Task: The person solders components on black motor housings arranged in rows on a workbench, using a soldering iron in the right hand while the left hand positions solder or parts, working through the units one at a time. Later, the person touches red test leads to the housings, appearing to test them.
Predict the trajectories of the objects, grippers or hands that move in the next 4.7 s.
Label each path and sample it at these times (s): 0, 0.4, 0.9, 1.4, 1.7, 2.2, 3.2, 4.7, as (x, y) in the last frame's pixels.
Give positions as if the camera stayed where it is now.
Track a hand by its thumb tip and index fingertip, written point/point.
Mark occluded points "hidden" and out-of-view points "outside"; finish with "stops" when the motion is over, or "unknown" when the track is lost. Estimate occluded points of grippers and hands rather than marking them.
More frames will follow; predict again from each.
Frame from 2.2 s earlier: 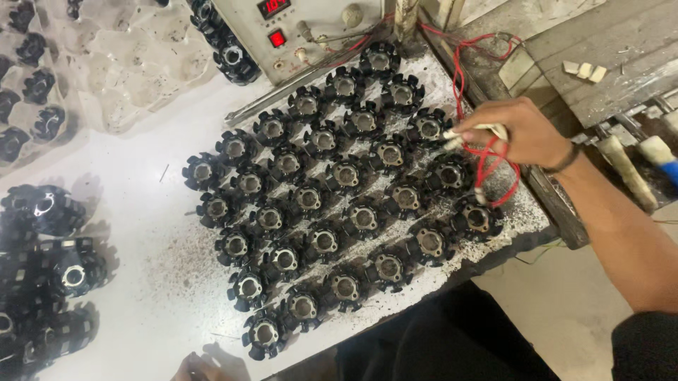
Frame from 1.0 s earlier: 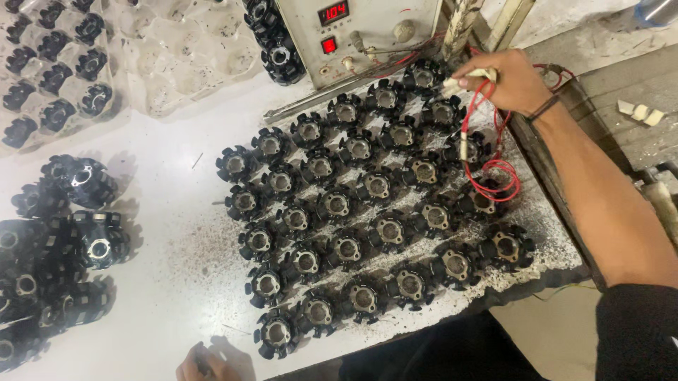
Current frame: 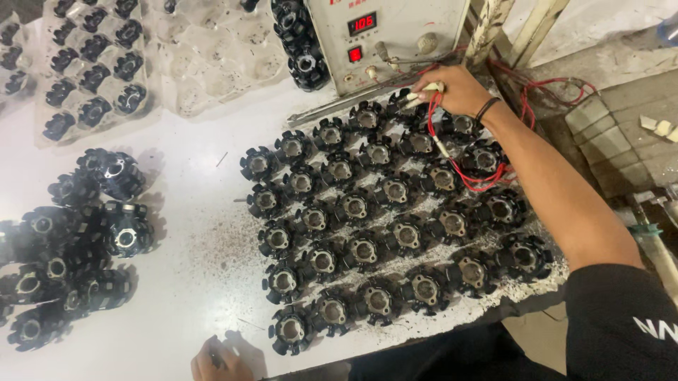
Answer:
white test probe with red leads: (428, 90) (453, 125) (471, 159) (474, 170) (498, 219) (481, 214) (509, 278) (445, 205)
right hand: (407, 94)/(404, 85) (436, 135)/(431, 126) (460, 166)/(453, 159) (466, 181)/(460, 173) (483, 229)/(477, 223) (472, 222)/(466, 216) (502, 285)/(485, 274) (431, 215)/(425, 210)

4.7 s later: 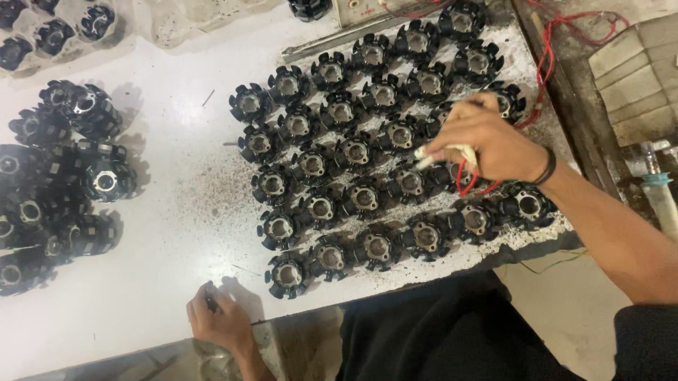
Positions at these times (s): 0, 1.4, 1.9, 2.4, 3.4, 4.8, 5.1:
white test probe with red leads: (450, 152) (403, 36) (391, 41) (350, 51) (361, 96) (396, 197) (406, 246)
small black marker: (210, 302) (215, 302) (215, 302) (217, 300) (216, 301) (219, 308) (219, 314)
left hand: (211, 289)/(209, 286) (214, 288)/(211, 285) (214, 288)/(212, 282) (214, 285)/(211, 282) (218, 282)/(215, 286) (221, 304)/(220, 298) (220, 304)/(218, 301)
right hand: (435, 163)/(429, 157) (388, 49)/(385, 39) (379, 54)/(374, 44) (337, 64)/(333, 56) (352, 104)/(350, 97) (400, 205)/(382, 206) (406, 251)/(391, 248)

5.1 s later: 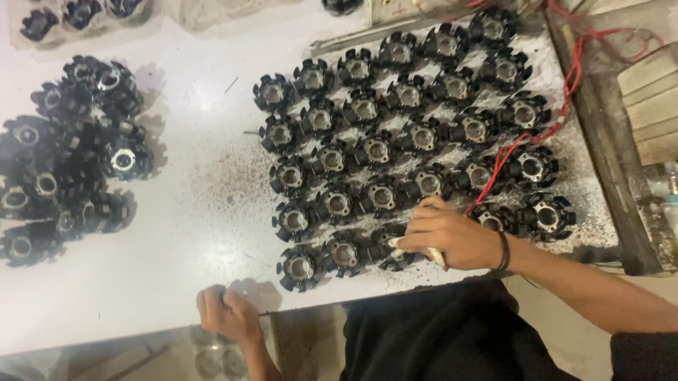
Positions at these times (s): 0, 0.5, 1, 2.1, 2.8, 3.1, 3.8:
white test probe with red leads: (421, 249) (401, 245) (369, 254) (359, 197) (356, 150) (361, 119) (354, 151)
left hand: (226, 293)/(224, 290) (225, 286)/(220, 280) (226, 282)/(224, 281) stops
right hand: (420, 254)/(405, 250) (400, 246)/(384, 245) (373, 253)/(354, 258) (360, 198)/(345, 198) (349, 155)/(344, 152) (351, 131)/(345, 126) (345, 157)/(339, 153)

